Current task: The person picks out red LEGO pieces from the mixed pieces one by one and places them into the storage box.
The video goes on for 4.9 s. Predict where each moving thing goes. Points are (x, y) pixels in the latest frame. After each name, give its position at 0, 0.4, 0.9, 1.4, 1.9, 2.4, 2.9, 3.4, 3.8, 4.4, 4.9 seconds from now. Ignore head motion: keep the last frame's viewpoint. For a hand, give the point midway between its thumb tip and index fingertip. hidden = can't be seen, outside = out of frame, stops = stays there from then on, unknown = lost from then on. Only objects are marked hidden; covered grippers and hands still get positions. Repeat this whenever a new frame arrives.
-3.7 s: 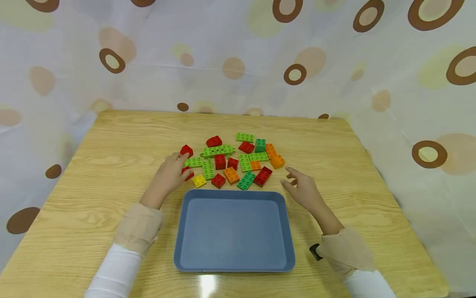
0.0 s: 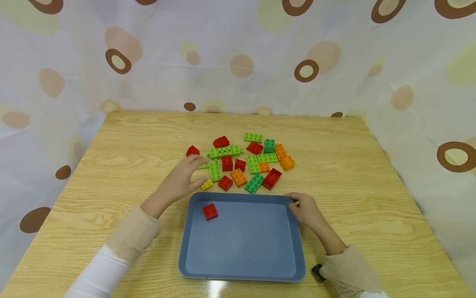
red sloped LEGO brick: (193, 151) (193, 151) (192, 152) (193, 152) (198, 148) (222, 164) (229, 200) (228, 214) stops
left hand: (215, 169) (202, 148) (202, 151) (203, 152) (208, 148) (230, 165) (237, 200) (237, 211) (237, 213) (237, 212) (238, 194)

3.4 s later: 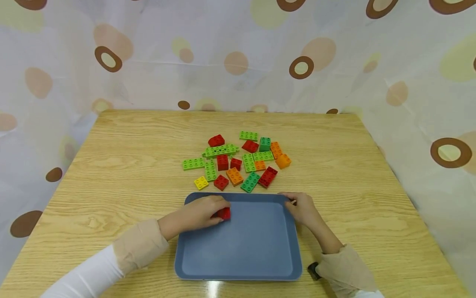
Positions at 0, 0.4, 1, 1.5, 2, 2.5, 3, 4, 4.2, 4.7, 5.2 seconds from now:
tall red square LEGO brick: (222, 162) (222, 162) (222, 162) (222, 162) (222, 162) (222, 163) (222, 164) (224, 162) (228, 161) (247, 185) (249, 215)
left hand: (233, 211) (233, 212) (233, 212) (234, 194) (230, 164) (232, 159) (231, 161) (231, 160) (236, 160) (255, 183) (257, 213)

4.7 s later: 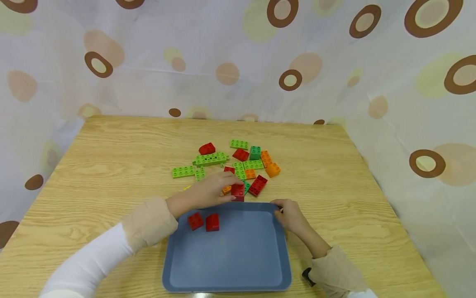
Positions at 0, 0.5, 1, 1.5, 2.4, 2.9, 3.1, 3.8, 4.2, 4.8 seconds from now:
tall red square LEGO brick: (237, 192) (240, 222) (234, 225) stops
red square LEGO brick: (211, 190) (211, 190) (211, 190) (211, 190) (211, 190) (211, 190) (212, 191) (213, 187) (214, 183) (203, 212)
left hand: (245, 190) (247, 220) (242, 222) (242, 220) (221, 187) (221, 190) (220, 190) (222, 186) (223, 183) (212, 211)

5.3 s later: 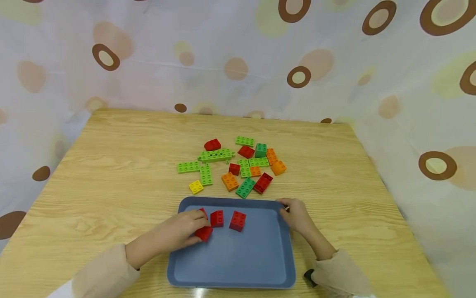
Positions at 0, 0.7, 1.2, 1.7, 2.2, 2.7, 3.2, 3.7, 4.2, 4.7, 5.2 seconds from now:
small narrow red LEGO brick: (234, 169) (234, 169) (234, 169) (234, 169) (234, 169) (234, 169) (235, 169) (235, 167) (230, 168) (227, 214) (223, 247)
left hand: (213, 230) (210, 237) (213, 231) (226, 190) (234, 172) (244, 164) (242, 168) (242, 165) (238, 168) (235, 213) (228, 242)

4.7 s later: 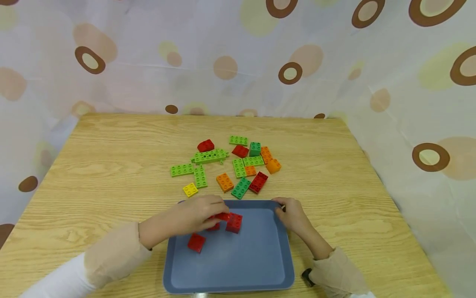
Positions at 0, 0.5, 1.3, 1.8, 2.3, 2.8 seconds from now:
small narrow red LEGO brick: (223, 217) (220, 250) stops
left hand: (231, 215) (226, 245) (227, 249) (228, 208) (221, 154) (216, 142)

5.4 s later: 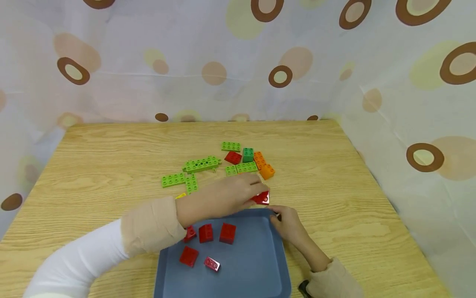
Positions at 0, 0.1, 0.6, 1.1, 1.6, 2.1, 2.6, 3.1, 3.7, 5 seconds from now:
red curved LEGO brick: (261, 197) (265, 216) (257, 268) (256, 270) (255, 271) (249, 264) stops
left hand: (266, 197) (270, 213) (261, 261) (261, 263) (260, 264) (266, 242) (260, 195) (260, 187) (262, 191) (265, 187)

